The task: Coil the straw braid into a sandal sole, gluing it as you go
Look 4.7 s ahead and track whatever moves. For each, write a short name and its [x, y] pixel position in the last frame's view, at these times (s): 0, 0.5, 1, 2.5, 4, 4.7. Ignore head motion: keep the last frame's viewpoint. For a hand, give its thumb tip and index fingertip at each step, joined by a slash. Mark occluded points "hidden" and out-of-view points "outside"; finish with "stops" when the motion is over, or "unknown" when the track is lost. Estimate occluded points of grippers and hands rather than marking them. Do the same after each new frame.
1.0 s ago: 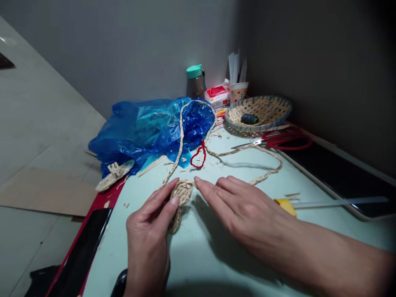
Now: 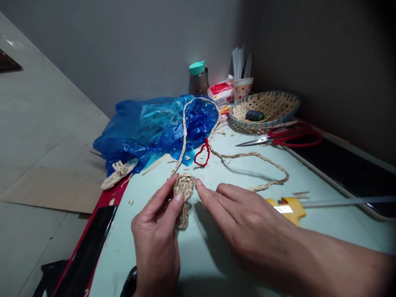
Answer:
coiled straw braid sole: [184, 198] [188, 205] [196, 211] [195, 208] [198, 213] [200, 213]
left hand: [184, 190]/[176, 175] [188, 192]/[176, 176] [191, 193]/[179, 177] [193, 194]/[180, 176] [194, 193]/[187, 185] [187, 189]/[184, 177]
right hand: [220, 213]/[195, 185] [231, 224]/[194, 185] [222, 211]/[192, 200] [206, 209]/[202, 217] [213, 213]/[202, 219] [214, 210]/[205, 214]

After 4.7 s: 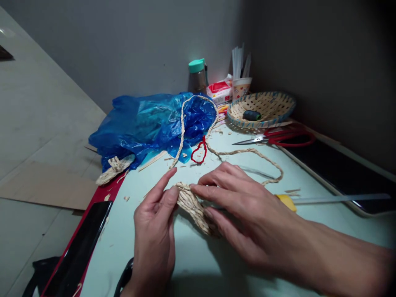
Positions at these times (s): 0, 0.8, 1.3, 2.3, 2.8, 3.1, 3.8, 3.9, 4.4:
coiled straw braid sole: [195, 208] [192, 202] [190, 194] [218, 136] [196, 136] [193, 141] [200, 146] [199, 150] [201, 155]
left hand: [183, 185]/[180, 173] [179, 181]/[177, 182] [175, 181]/[177, 180] [156, 107]/[162, 111] [156, 133]/[164, 133] [163, 139]/[172, 139] [175, 142]/[179, 140] [187, 147]/[186, 139] [192, 152]/[189, 146]
right hand: [209, 205]/[199, 209] [206, 214]/[191, 203] [204, 204]/[193, 192] [233, 147]/[218, 91] [213, 141]/[188, 108] [210, 145]/[182, 113] [213, 152]/[190, 121] [214, 154]/[189, 124] [209, 160]/[187, 129]

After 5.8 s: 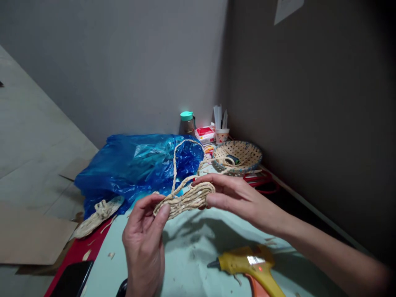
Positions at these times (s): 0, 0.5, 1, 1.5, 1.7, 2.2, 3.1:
coiled straw braid sole: [186, 200] [191, 203] [186, 200] [175, 228] [192, 252] [211, 295] [167, 218]
left hand: [167, 203]/[160, 196] [171, 207]/[165, 200] [169, 201]/[163, 196] [150, 227]/[147, 220] [163, 241]/[160, 234] [175, 257]/[173, 252] [152, 219]/[145, 211]
right hand: [200, 198]/[193, 192] [202, 208]/[201, 201] [207, 201]/[202, 193] unknown

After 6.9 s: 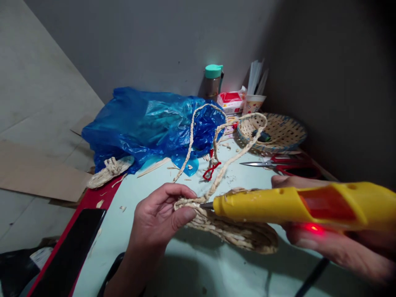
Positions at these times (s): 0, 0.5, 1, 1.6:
coiled straw braid sole: [226, 230] [224, 229] [220, 226] [212, 220]
left hand: [200, 203]/[193, 196] [200, 203]/[192, 195] [193, 203]/[187, 195] [188, 203]/[185, 195]

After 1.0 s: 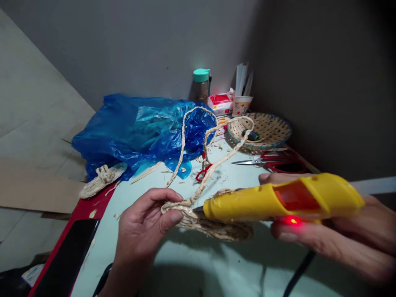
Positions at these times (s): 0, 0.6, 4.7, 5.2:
coiled straw braid sole: [209, 226] [202, 221] [186, 207] [173, 184]
yellow hot glue gun: hidden [279, 201] [294, 185] [268, 206]
left hand: [183, 205]/[177, 198] [178, 206]/[175, 198] [162, 198]/[154, 191] [152, 186]/[145, 179]

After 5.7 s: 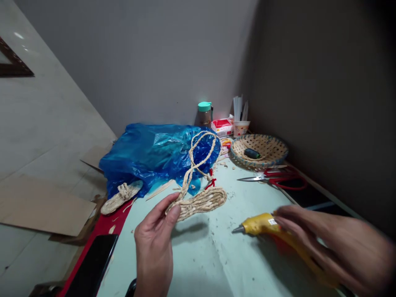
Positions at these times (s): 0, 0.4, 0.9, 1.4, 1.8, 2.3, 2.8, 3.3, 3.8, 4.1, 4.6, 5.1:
coiled straw braid sole: [199, 203] [210, 207] [221, 211] [228, 227] [245, 248] [251, 256] [247, 259] [242, 255] [235, 249] [231, 244] [222, 233] [224, 228]
yellow hot glue gun: [272, 227] [326, 278] stops
left hand: [179, 202]/[173, 193] [191, 211]/[186, 201] [202, 217]/[199, 211] [204, 221]/[204, 217] [216, 232]/[221, 228] [224, 239]/[226, 229] [226, 240]/[224, 237] [222, 235]/[215, 232] [219, 231]/[213, 227] [217, 228]/[213, 226] [213, 221]/[210, 218] [204, 218]/[195, 193]
right hand: [279, 228]/[280, 239] [226, 201]/[224, 222] [235, 205]/[232, 221] [265, 199]/[255, 187] [253, 214]/[234, 218] [254, 234]/[245, 246] [254, 239]/[269, 259] [252, 233]/[235, 244] [250, 235]/[233, 243] [244, 241]/[233, 243] [230, 251]/[226, 231] [238, 235]/[233, 228]

